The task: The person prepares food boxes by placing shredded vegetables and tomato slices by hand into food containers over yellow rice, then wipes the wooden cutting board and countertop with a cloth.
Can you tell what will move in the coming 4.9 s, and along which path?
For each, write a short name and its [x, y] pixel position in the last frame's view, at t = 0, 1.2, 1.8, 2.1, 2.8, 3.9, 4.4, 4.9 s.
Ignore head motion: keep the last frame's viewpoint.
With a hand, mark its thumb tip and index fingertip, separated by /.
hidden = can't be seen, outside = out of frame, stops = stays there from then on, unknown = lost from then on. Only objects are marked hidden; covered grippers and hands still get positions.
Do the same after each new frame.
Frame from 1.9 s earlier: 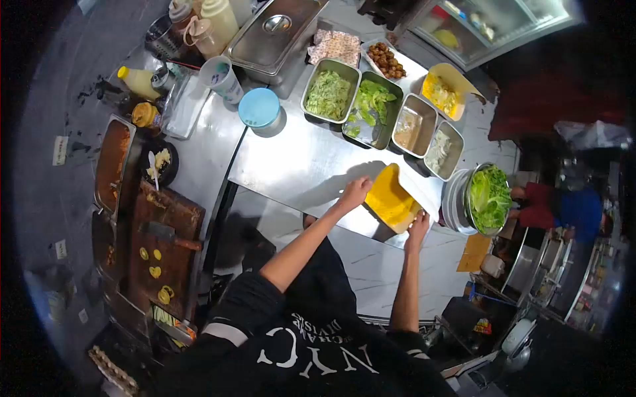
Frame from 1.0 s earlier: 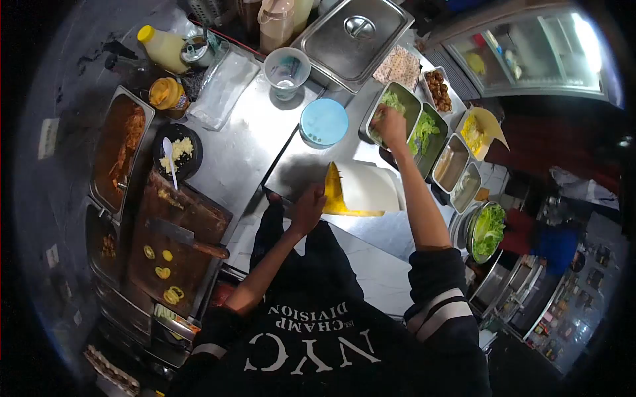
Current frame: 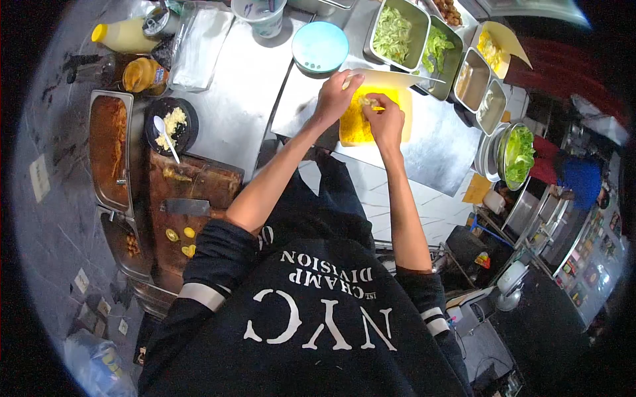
pinch of shredded green vegetables: hidden hidden hidden [388, 34] [376, 115] [360, 110] [360, 109] [362, 127]
left hand: [360, 78]/[352, 76] [357, 80]/[349, 84] [339, 100]/[345, 95] [339, 94]/[340, 96] [346, 85]/[345, 90] stops
right hand: [367, 109]/[372, 100] [420, 32]/[416, 26] [384, 49]/[380, 33] [395, 36]/[392, 27] [383, 119]/[385, 110] [370, 116]/[372, 111] [368, 116]/[372, 106] [369, 136]/[372, 123]

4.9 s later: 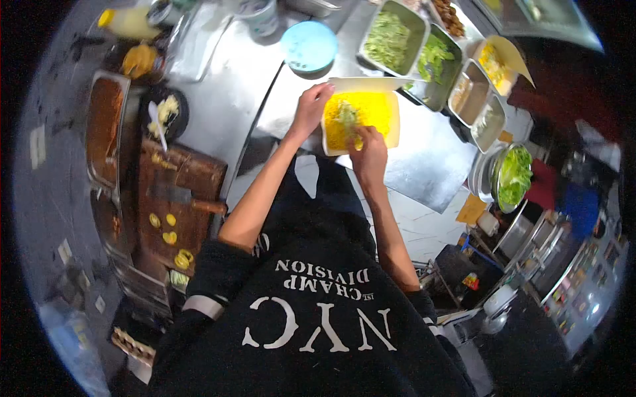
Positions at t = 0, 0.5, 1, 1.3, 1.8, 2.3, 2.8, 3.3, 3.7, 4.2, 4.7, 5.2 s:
paper box of yellow rice: [361, 120] [386, 133] [409, 152] [434, 156] [437, 157] [436, 158] [438, 158] [435, 156] [439, 157] [441, 157] [438, 158] [433, 157]
pinch of sliced white onion: hidden hidden [481, 118] [492, 131] [418, 147] [416, 153] [416, 153] [416, 153] [416, 153] hidden hidden hidden
pinch of sliced white onion: hidden hidden hidden hidden hidden hidden hidden [475, 117] [491, 137] [417, 164] stops
left hand: [332, 88]/[333, 89] [348, 95]/[349, 104] [386, 110]/[383, 119] [407, 117]/[405, 127] [415, 115]/[413, 128] [417, 117]/[416, 128] [413, 116]/[411, 126] [410, 115]/[409, 121] [414, 114]/[413, 124] [418, 115]/[418, 126] [416, 114]/[417, 125] [409, 114]/[409, 120]
right hand: [353, 141]/[357, 128] [471, 138]/[481, 132] [482, 119]/[483, 115] [493, 131]/[495, 128] [421, 155]/[425, 149] [424, 158]/[431, 150] [471, 156]/[476, 152] [475, 119]/[478, 113] [488, 139]/[490, 136] [417, 171]/[422, 165] [415, 169]/[420, 162] [483, 144]/[485, 141]

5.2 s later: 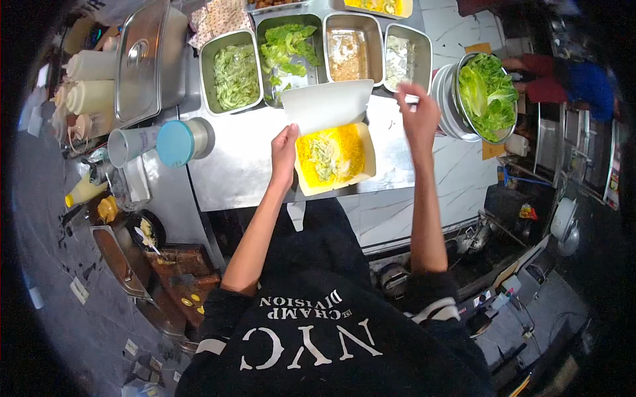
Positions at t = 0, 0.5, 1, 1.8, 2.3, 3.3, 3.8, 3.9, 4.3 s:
paper box of yellow rice: [334, 156] [335, 154] [335, 156] [330, 158] [319, 171] [330, 172] stops
pinch of sliced white onion: hidden [394, 41] [395, 48] [336, 164] hidden hidden hidden hidden hidden
yellow-green tomato slice: hidden hidden hidden hidden hidden [219, 327] [214, 325] [241, 283] [361, 155]
yellow-green tomato slice: hidden hidden hidden hidden hidden [223, 330] [214, 334] [219, 318] [322, 211]
left hand: [294, 126]/[304, 127] [293, 125]/[305, 129] [294, 124]/[304, 131] [294, 124]/[304, 134] [284, 162]/[274, 152] [224, 330]/[222, 332] [216, 338]/[214, 336] [217, 322]/[215, 320] [313, 211]/[309, 203]
right hand: [396, 95]/[399, 89] [394, 46]/[397, 38] [393, 44]/[397, 41] [347, 165]/[350, 158] [351, 168]/[349, 152] [222, 328]/[217, 326] [216, 321]/[214, 320] [246, 282]/[243, 280] [360, 150]/[360, 148]

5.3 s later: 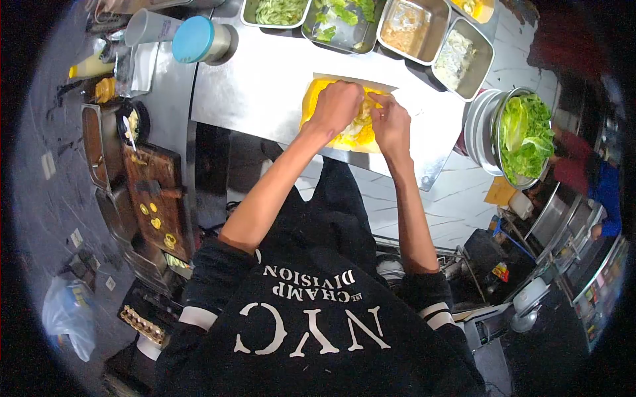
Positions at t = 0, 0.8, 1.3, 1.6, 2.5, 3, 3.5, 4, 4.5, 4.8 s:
yellow-green tomato slice: [369, 103] [361, 116] [360, 116] hidden hidden hidden hidden hidden hidden hidden
yellow-green tomato ring: hidden hidden hidden hidden [166, 248] [167, 247] [169, 253] [159, 250] [159, 249] [184, 230]
seeded yellow-green tomato slice: [144, 208] [144, 208] [144, 208] [144, 208] [144, 208] [144, 208] [151, 201] [156, 202] [142, 216] [165, 214]
left hand: [357, 101]/[358, 94] [346, 142]/[352, 132] [350, 139]/[354, 119] [346, 141]/[354, 123] [173, 249]/[162, 250] [172, 247]/[163, 247] [168, 253]/[166, 253] [158, 254]/[159, 251] [159, 254]/[158, 251] [180, 234]/[180, 230]
right hand: [377, 109]/[374, 97] [374, 119]/[373, 108] [373, 117]/[374, 106] [366, 125]/[367, 114] [172, 244]/[160, 242] [171, 244]/[161, 238] [152, 201]/[142, 198] [155, 205]/[148, 197] [138, 217]/[138, 214] [162, 215]/[164, 210]

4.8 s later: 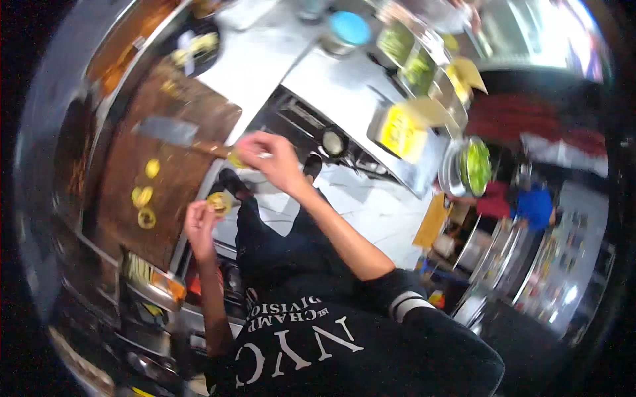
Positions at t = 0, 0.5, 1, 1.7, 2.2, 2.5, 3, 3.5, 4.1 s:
yellow-green tomato ring: [219, 203] [407, 148] [409, 139] [406, 143] hidden hidden hidden hidden [409, 149]
seeded yellow-green tomato slice: [237, 158] [418, 153] [413, 138] [414, 146] hidden hidden hidden hidden hidden
small yellow-green tomato slice: [138, 197] [138, 197] [138, 197] [138, 197] [138, 197] [138, 197] [138, 199] [194, 190] [410, 159]
left hand: [210, 209]/[208, 205] [412, 150]/[409, 147] [413, 143]/[412, 141] [406, 149]/[411, 136] [374, 178]/[370, 166] [158, 218]/[151, 216] [135, 205]/[129, 202] [188, 197]/[189, 190] [411, 158]/[411, 153]
right hand: [243, 154]/[243, 151] [422, 152]/[420, 150] [418, 139]/[414, 136] [419, 147]/[419, 144] [416, 158]/[415, 152] [279, 177]/[273, 168] [146, 205]/[136, 193] [205, 191]/[202, 184] [412, 163]/[412, 162]

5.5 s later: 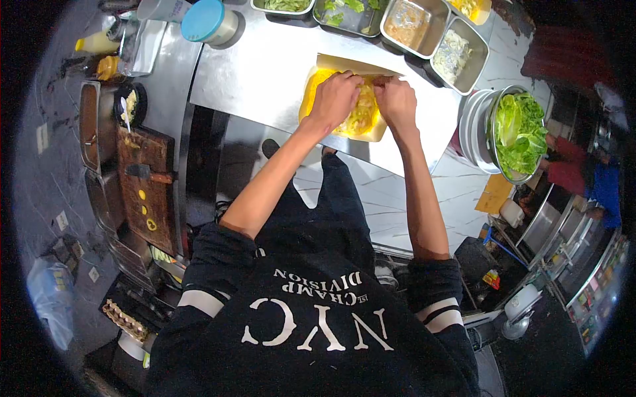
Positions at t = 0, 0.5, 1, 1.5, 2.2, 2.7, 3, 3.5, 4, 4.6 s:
round yellow tomato end: [142, 195] [142, 195] [142, 195] [142, 195] [141, 208] [139, 213] [137, 216] [135, 221] [134, 213] [172, 224]
small yellow tomato piece: [144, 210] [144, 210] [144, 210] [144, 210] [144, 210] [138, 207] [147, 208] [137, 221] [136, 213] [173, 225]
hollow yellow-green tomato ring: [151, 224] [151, 224] [151, 224] [151, 224] [154, 222] [148, 223] [144, 223] [138, 224] [136, 217] [173, 227]
wooden-handled cleaver: [147, 173] [147, 173] [147, 173] [147, 173] [147, 173] [147, 164] [150, 170] [164, 188] [163, 146] [160, 119]
left hand: [358, 89]/[359, 83] [299, 49]/[309, 51] [314, 106]/[310, 96] [187, 227]/[181, 224] [154, 226]/[147, 220] [146, 212]/[134, 207] [153, 212]/[144, 208] [132, 221]/[131, 217] [129, 213]/[129, 207] [166, 222]/[167, 216]
right hand: [378, 87]/[380, 86] [424, 87]/[416, 80] [394, 132]/[396, 120] [225, 177]/[219, 165] [141, 208]/[137, 202] [158, 185]/[151, 177] [160, 195]/[155, 187] [172, 215]/[171, 206] [164, 168]/[167, 159] [163, 125]/[161, 120]

